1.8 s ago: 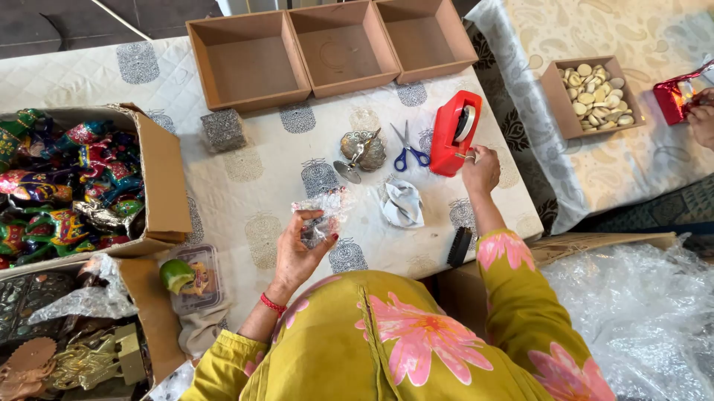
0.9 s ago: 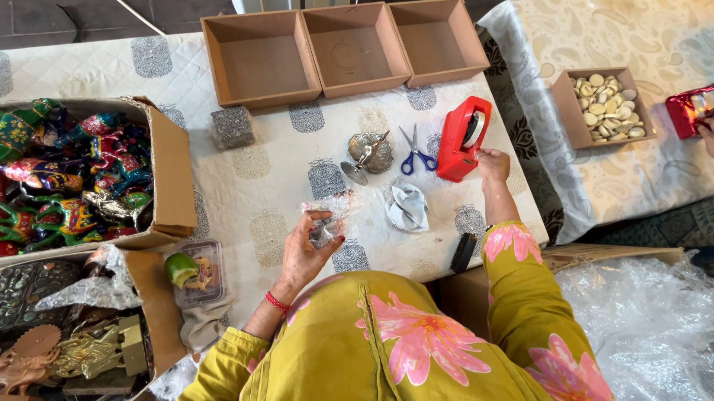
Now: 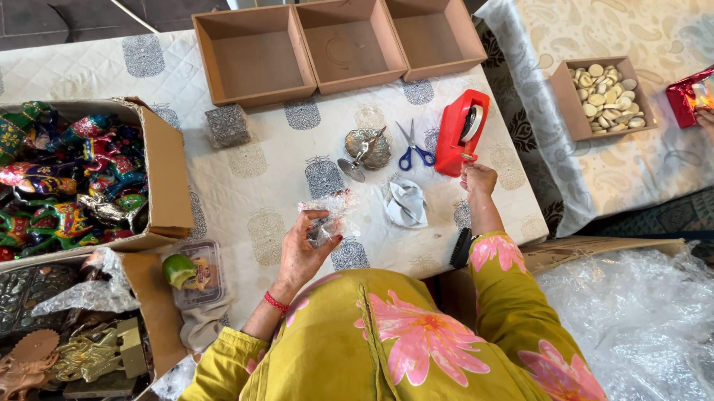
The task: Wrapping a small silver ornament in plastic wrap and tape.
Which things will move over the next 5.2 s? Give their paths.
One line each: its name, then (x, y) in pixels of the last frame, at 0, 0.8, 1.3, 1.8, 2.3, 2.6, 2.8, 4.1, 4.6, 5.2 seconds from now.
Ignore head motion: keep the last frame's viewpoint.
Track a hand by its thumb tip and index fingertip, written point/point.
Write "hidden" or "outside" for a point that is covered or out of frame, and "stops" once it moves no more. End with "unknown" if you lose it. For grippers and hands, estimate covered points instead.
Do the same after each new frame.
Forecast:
plastic-wrapped pink and silver figurine: (326, 216) (324, 220) (327, 216) (328, 224) (319, 219) (336, 227) (334, 226) (337, 220) (337, 221) (328, 221)
left hand: (340, 238)/(324, 214) (338, 238)/(325, 218) (333, 240)/(325, 220) (338, 243)/(324, 222) (332, 238)/(317, 218) (341, 250)/(332, 223) (339, 252)/(330, 221) (335, 228)/(316, 215) (325, 223)/(308, 192) (322, 227)/(315, 199)
right hand: (463, 164)/(465, 165) (439, 178)/(437, 175) (340, 220)/(340, 221) (342, 224)/(348, 227) (362, 210)/(361, 202) (346, 222)/(346, 204) (349, 225)/(351, 211) (357, 216)/(346, 207) (357, 221)/(347, 210) (356, 237)/(334, 223)

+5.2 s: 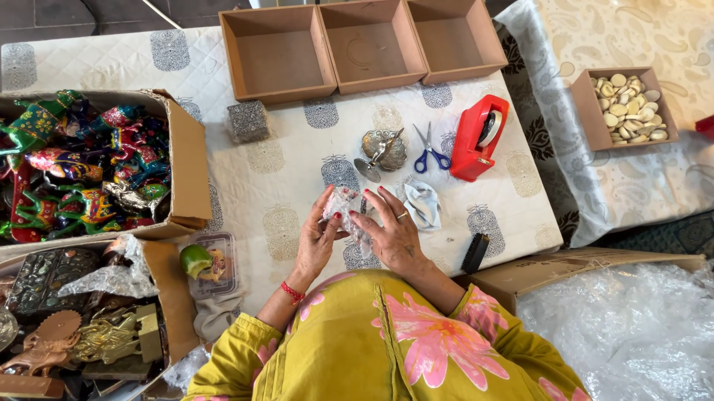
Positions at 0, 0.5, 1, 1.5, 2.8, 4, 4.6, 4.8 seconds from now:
left hand: (340, 217)/(334, 190) (334, 215)/(338, 198) (336, 213)/(333, 199) (333, 212)/(331, 199) (333, 214)/(331, 202) (335, 215)/(333, 206) stops
right hand: (373, 229)/(352, 213) (398, 209)/(389, 200) (483, 165)/(482, 159) (486, 150)/(487, 151) (482, 158)/(482, 161) (470, 174)/(470, 178) (345, 220)/(347, 219) (344, 225)/(349, 223)

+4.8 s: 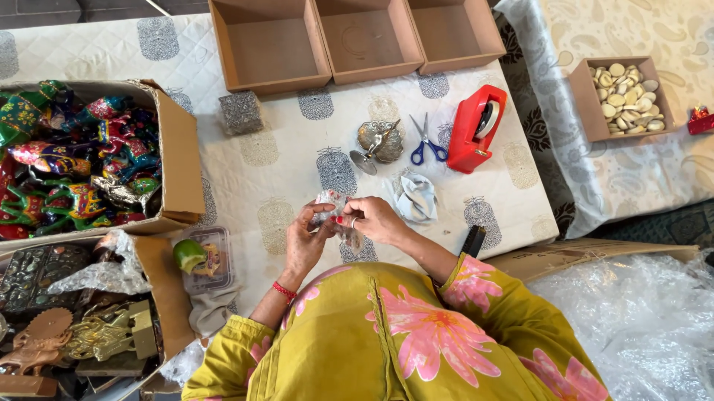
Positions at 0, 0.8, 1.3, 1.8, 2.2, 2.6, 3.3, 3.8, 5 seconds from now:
plastic-wrapped pink and silver figurine: (337, 216) (336, 216) (336, 211) (349, 204) (343, 216) (308, 224) (310, 222) (316, 227) (262, 94)
left hand: (332, 220)/(331, 209) (329, 221)/(329, 211) (314, 206)/(315, 199) (325, 216)/(324, 210) (326, 221)/(326, 211) (293, 229)/(296, 226) (293, 223)/(298, 222) (297, 225)/(304, 223) (286, 193)/(279, 184)
right hand: (341, 223)/(345, 221) (341, 225)/(354, 222) (364, 220)/(358, 199) (366, 208)/(363, 204) (374, 206)/(363, 216) (401, 215)/(396, 222) (404, 215)/(398, 221) (406, 215)/(400, 220) (285, 92)/(281, 83)

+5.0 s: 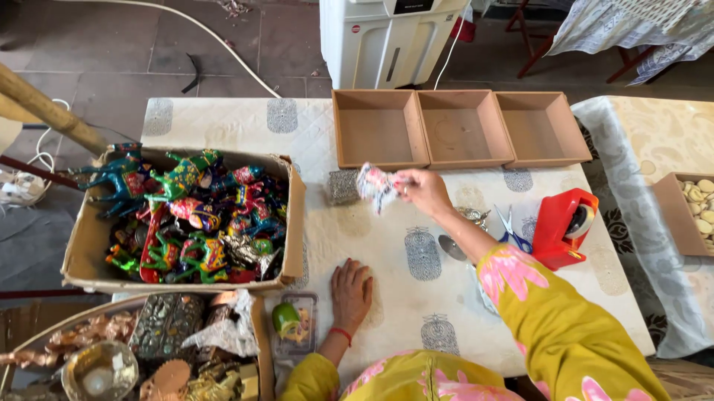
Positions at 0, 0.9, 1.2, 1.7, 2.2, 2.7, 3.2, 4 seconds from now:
plastic-wrapped pink and silver figurine: (377, 186) (339, 58) (348, 53) (353, 64) (396, 216) stops
white cloth: (486, 295) (486, 295) (486, 295) (486, 295) (486, 295) (486, 295) (473, 308) (475, 300)
left hand: (370, 279)/(365, 268) (372, 275)/(364, 261) (375, 280)/(367, 263) (379, 283)/(371, 267) (381, 296)/(371, 275) (367, 315)/(360, 301) (357, 340)/(348, 319) (355, 347)/(347, 327)
right hand: (398, 188)/(395, 178) (361, 112)/(364, 106) (370, 113)/(375, 103) (369, 127)/(381, 107) (388, 293)/(377, 271) (417, 348)/(413, 331) (471, 332)/(473, 312) (472, 321)/(473, 308)

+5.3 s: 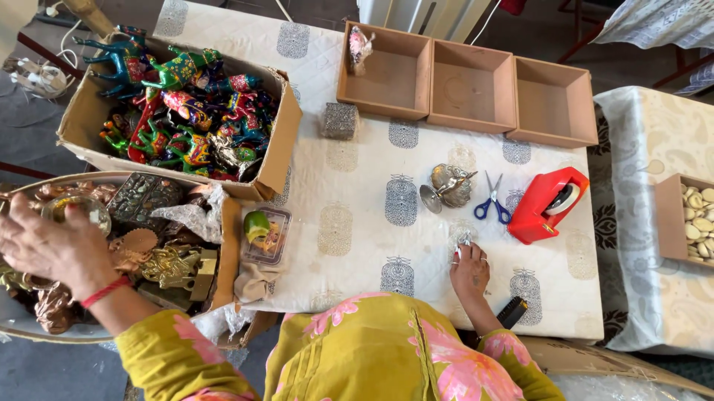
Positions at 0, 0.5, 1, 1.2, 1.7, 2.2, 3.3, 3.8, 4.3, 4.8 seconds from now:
brass figurine with hollow base: (81, 216) (78, 224) (61, 201) (218, 200) (393, 247) (392, 251) (383, 256) (383, 258) (394, 254) (395, 237)
white cloth: (462, 242) (464, 241) (465, 242) (466, 244) (468, 244) (444, 238) (399, 233) (406, 233) (450, 244) (504, 246)
left hand: (73, 217)/(36, 206) (61, 238)/(57, 237) (36, 213)/(41, 209) (206, 194)/(215, 178) (381, 246)/(391, 245) (394, 278)/(379, 231) (388, 281)/(375, 227) (388, 282)/(379, 229) (390, 281)/(383, 229) (392, 262)/(389, 223)
right hand: (456, 255)/(461, 245) (456, 256)/(462, 246) (454, 257)/(460, 247) (455, 258)/(461, 248) (454, 262)/(461, 244) (434, 243)/(434, 229) (384, 244)/(380, 227) (389, 250)/(385, 231) (427, 258)/(422, 241) (483, 266)/(497, 258)

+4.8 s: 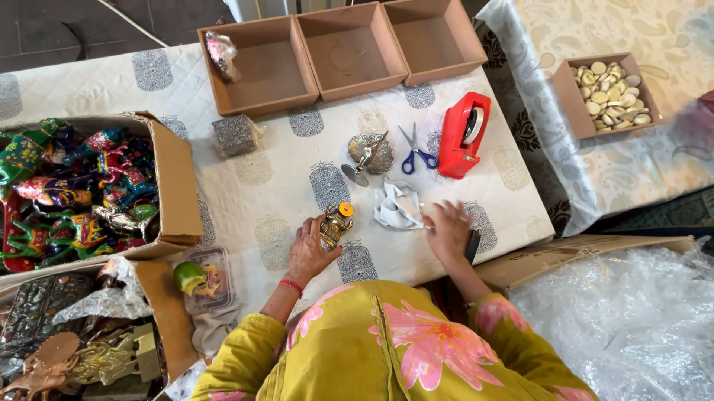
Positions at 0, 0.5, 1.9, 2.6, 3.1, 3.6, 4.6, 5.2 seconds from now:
silver ornament with round base: (368, 156) (371, 157) (505, 202) stops
black brush: (472, 246) (472, 246) (470, 237) (384, 211) (409, 211) (388, 212) (348, 202) (335, 219)
right hand: (426, 218)/(434, 205) (373, 182)/(372, 182) (463, 241)/(478, 233) (383, 223)/(384, 198) (413, 236)/(405, 214) (395, 225)/(394, 207) (353, 216)/(357, 205) (343, 228)/(345, 215)

